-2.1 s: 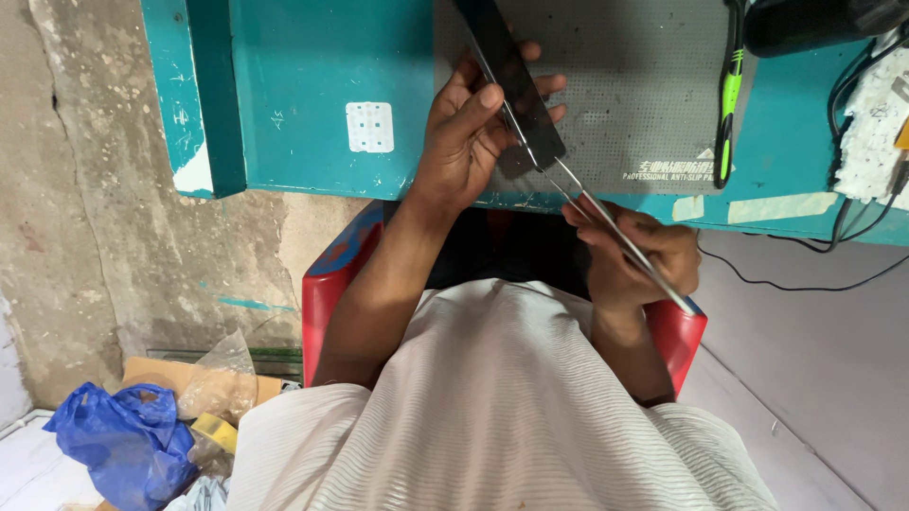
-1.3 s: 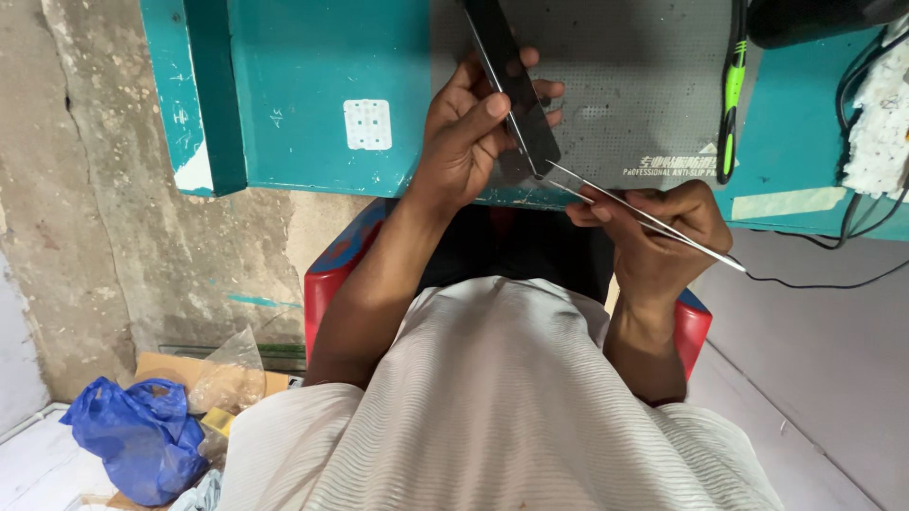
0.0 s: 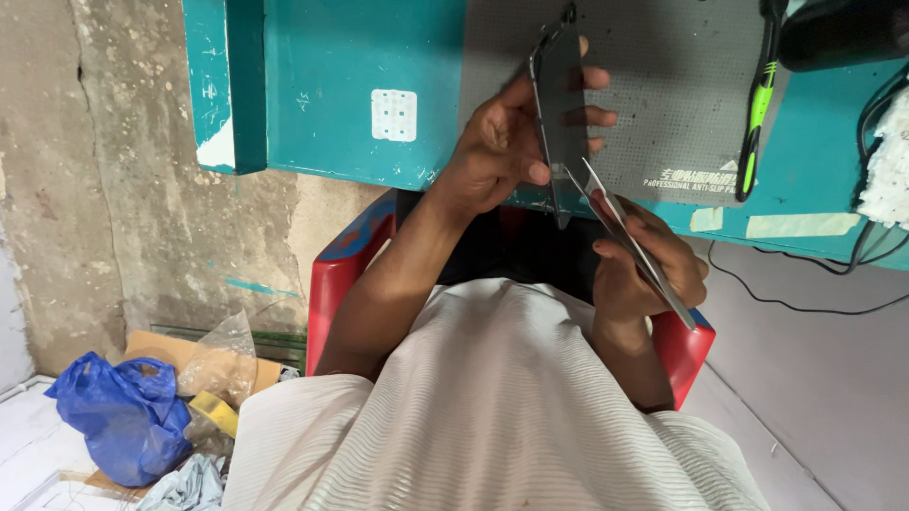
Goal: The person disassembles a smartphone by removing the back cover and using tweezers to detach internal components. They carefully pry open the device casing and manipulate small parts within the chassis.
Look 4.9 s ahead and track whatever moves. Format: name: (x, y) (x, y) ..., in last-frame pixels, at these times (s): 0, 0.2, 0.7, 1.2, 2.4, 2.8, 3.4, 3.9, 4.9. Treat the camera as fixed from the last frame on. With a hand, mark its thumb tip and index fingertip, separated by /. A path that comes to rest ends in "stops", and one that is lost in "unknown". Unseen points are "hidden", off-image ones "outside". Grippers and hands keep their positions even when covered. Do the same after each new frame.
black smartphone: (561, 114) (561, 116) (573, 123) (548, 120) (527, 100) (538, 108) (548, 131) (551, 128) (541, 131)
metal tweezers: (633, 244) (632, 244) (677, 228) (684, 88) stops
small thin metal blade: hidden hidden hidden (625, 129) (719, 210) (616, 208) (583, 198) stops
left hand: (552, 181)/(572, 58) (550, 184)/(574, 61) (554, 191)/(581, 64) (544, 180)/(565, 59) (528, 135)/(521, 49) (548, 167)/(516, 43) (562, 207)/(525, 75) (561, 207)/(524, 75) (552, 206)/(512, 79)
right hand: (596, 224)/(636, 205) (592, 225)/(631, 209) (663, 191)/(688, 183) (679, 73)/(692, 115) (779, 204)/(774, 206) (622, 206)/(649, 213) (609, 218)/(632, 217) (600, 211)/(623, 211) (596, 214)/(618, 215)

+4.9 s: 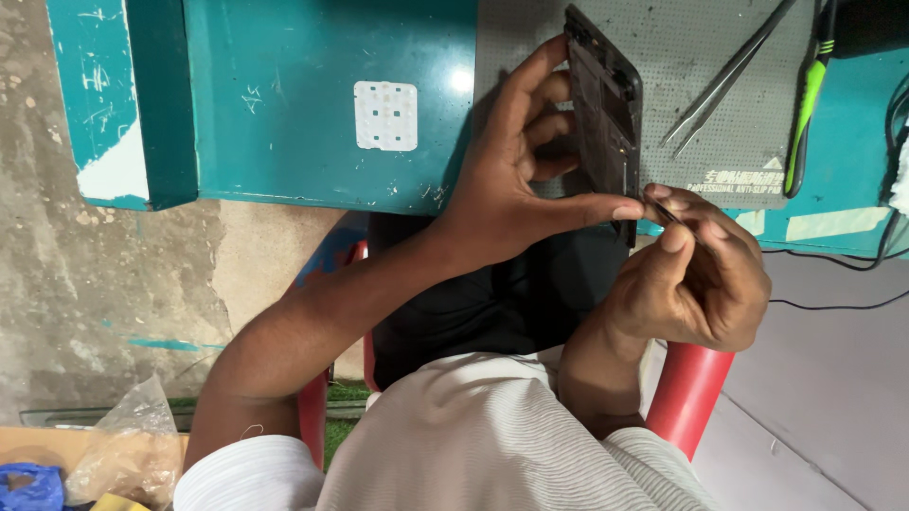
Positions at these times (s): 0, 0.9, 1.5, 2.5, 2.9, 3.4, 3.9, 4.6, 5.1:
black smartphone: (606, 121) (575, 103) (626, 103) (570, 141) (575, 147) (568, 143) (572, 142) (577, 163) (586, 156)
metal tweezers: (730, 74) (730, 74) (730, 74) (730, 74) (728, 75) (837, 239) (699, 284) (721, 275) (698, 228)
small thin metal blade: (665, 213) (685, 203) hidden (725, 153) (730, 141) (737, 127) stops
left hand: (620, 218)/(564, 53) (598, 153)/(529, 37) (557, 110)/(536, 38) (560, 237)/(580, 76) (559, 243)/(587, 69) (553, 240)/(579, 68) (569, 245)/(594, 75) (569, 260)/(602, 108) (580, 250)/(604, 105)
right hand: (683, 226)/(712, 227) (703, 202)/(712, 205) (694, 184)/(690, 171) (780, 139)/(783, 121) (736, 92)/(784, 97) (842, 221)/(834, 215) (675, 239)/(677, 236) (678, 232)/(679, 234) (660, 203)/(658, 208)

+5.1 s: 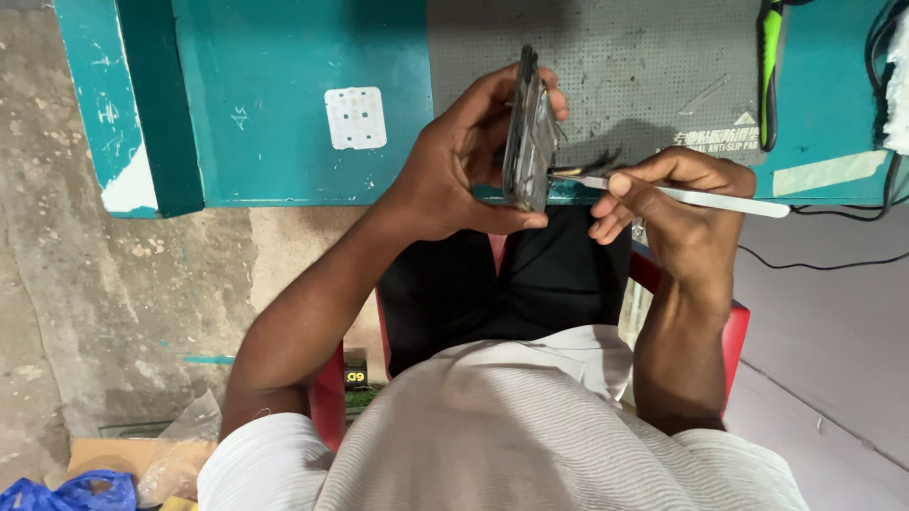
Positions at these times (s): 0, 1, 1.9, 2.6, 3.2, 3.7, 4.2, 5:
black smartphone: (530, 135) (524, 147) (522, 161) (491, 146) (484, 147) (481, 147) (481, 150) (488, 152)
metal tweezers: (670, 194) (659, 198) (665, 195) (646, 211) (637, 222) (639, 220) (642, 211) (673, 221)
left hand: (542, 225)/(536, 85) (533, 238)/(531, 98) (527, 234)/(541, 92) (511, 234)/(530, 101) (514, 229)/(531, 114) (511, 229)/(528, 110) (509, 231)/(526, 116) (523, 240)/(520, 101)
right hand: (621, 173)/(620, 178) (606, 181)/(607, 187) (616, 180)/(617, 182) (594, 185)/(602, 187) (583, 185)/(575, 175) (585, 183)/(572, 174) (582, 177)/(570, 175) (607, 179)/(606, 153)

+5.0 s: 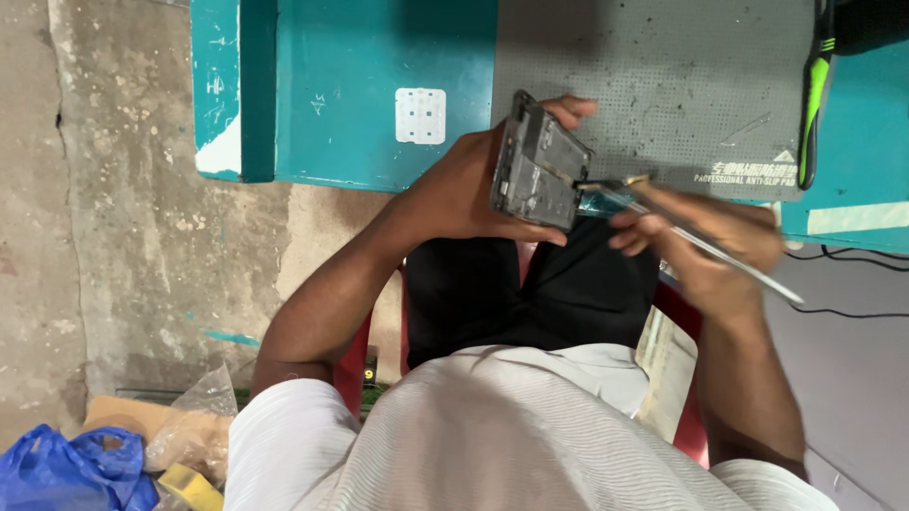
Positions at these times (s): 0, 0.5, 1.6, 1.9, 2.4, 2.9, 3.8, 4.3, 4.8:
black smartphone: (541, 165) (534, 132) (540, 139) (559, 147) (579, 149) (597, 178) (609, 189) (606, 184) (602, 192)
metal tweezers: (703, 246) (634, 97) stops
small thin metal blade: (746, 129) hidden hidden hidden (730, 252) (693, 260) (685, 250) stops
left hand: (563, 248)/(577, 123) (559, 237)/(551, 78) (564, 240)/(547, 76) (577, 250)/(558, 83) (601, 243)/(551, 82) (620, 240)/(557, 98) (628, 237)/(559, 108) stops
right hand: (646, 201)/(646, 178) (754, 116)/(769, 41) (713, 245)/(738, 193) (733, 232)/(737, 227) (732, 248)/(753, 231) (697, 253)/(737, 251) (684, 248)/(704, 260) (683, 241)/(699, 255) (678, 241)/(700, 260)

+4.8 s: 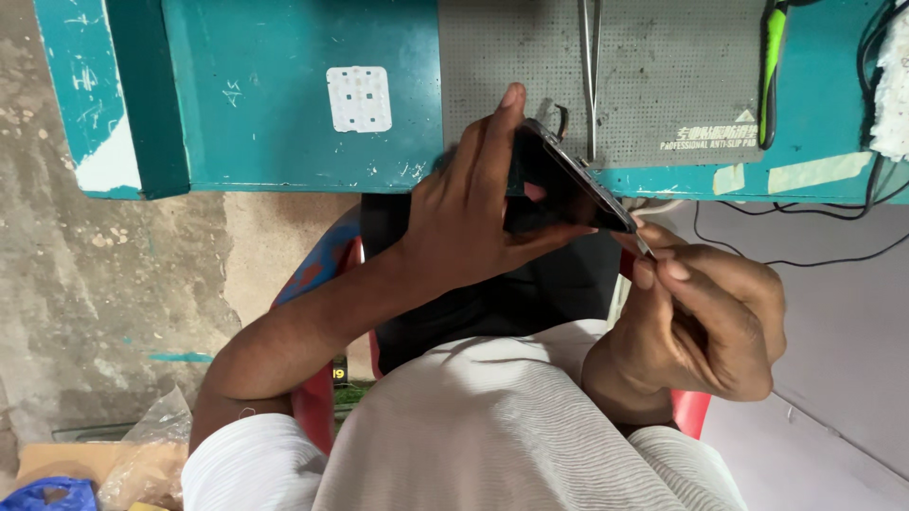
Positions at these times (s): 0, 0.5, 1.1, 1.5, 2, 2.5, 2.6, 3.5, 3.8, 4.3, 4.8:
black smartphone: (562, 185) (569, 212) (506, 122) (504, 100) (509, 102) (519, 113) (520, 113) (521, 111) (522, 113) (527, 117) (534, 131)
small thin metal blade: (648, 248) (641, 277) (617, 244) (582, 204) (564, 190) (558, 184) (556, 184) (566, 173) (570, 169) (562, 160) (600, 220)
left hand: (587, 231)/(511, 92) (569, 202)/(528, 114) (563, 218)/(453, 51) (562, 208)/(433, 41) (559, 221)/(450, 35) (559, 233)/(461, 48) (559, 231)/(464, 48) (559, 233)/(457, 40) (560, 235)/(456, 39) (557, 234)/(469, 57) (555, 236)/(478, 76)
right hand: (649, 242)/(673, 261) (672, 253)/(673, 274) (623, 228)/(651, 247) (582, 203)/(612, 202) (570, 183)/(595, 190) (567, 182)/(588, 187) (564, 181)/(585, 186) (578, 175)/(596, 176) (583, 166)/(599, 160) (573, 154)/(594, 146) (602, 206)/(625, 202)

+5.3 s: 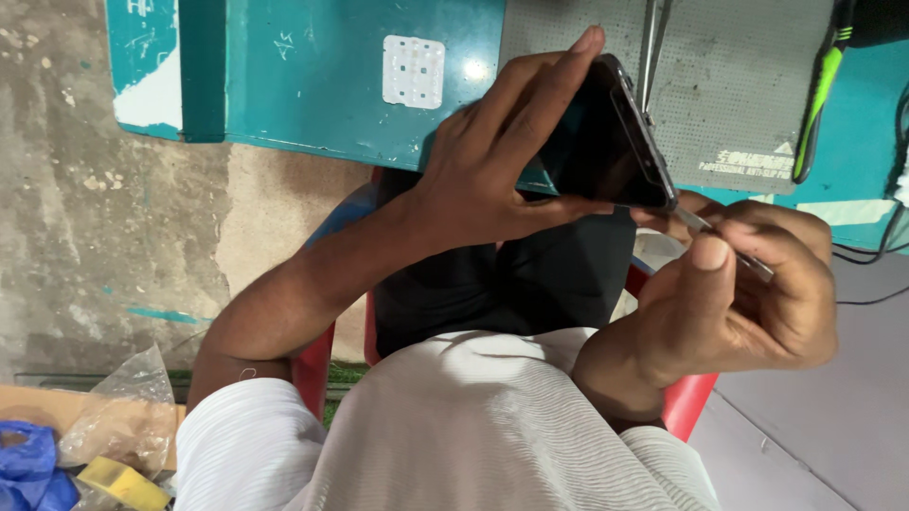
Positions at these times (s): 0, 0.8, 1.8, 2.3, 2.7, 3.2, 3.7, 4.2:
black smartphone: (604, 139) (631, 131) (630, 140) (629, 142) (634, 142) (590, 138) (553, 113) (563, 119)
small thin metal blade: (714, 236) (745, 203) (748, 195) (744, 198) (747, 193) (705, 134) (639, 193) (629, 188)
left hand: (593, 208)/(574, 55) (608, 207)/(582, 52) (610, 201)/(589, 66) (608, 200)/(586, 68) (603, 202)/(576, 87) (585, 168)/(569, 109) (550, 115)/(542, 70) (557, 128)/(549, 76)
right hand: (720, 230)/(736, 223) (746, 195)/(760, 193) (752, 188)/(766, 186) (749, 190)/(764, 188) (750, 184)/(767, 181) (709, 135)/(721, 129) (641, 190)/(653, 188) (627, 184)/(641, 179)

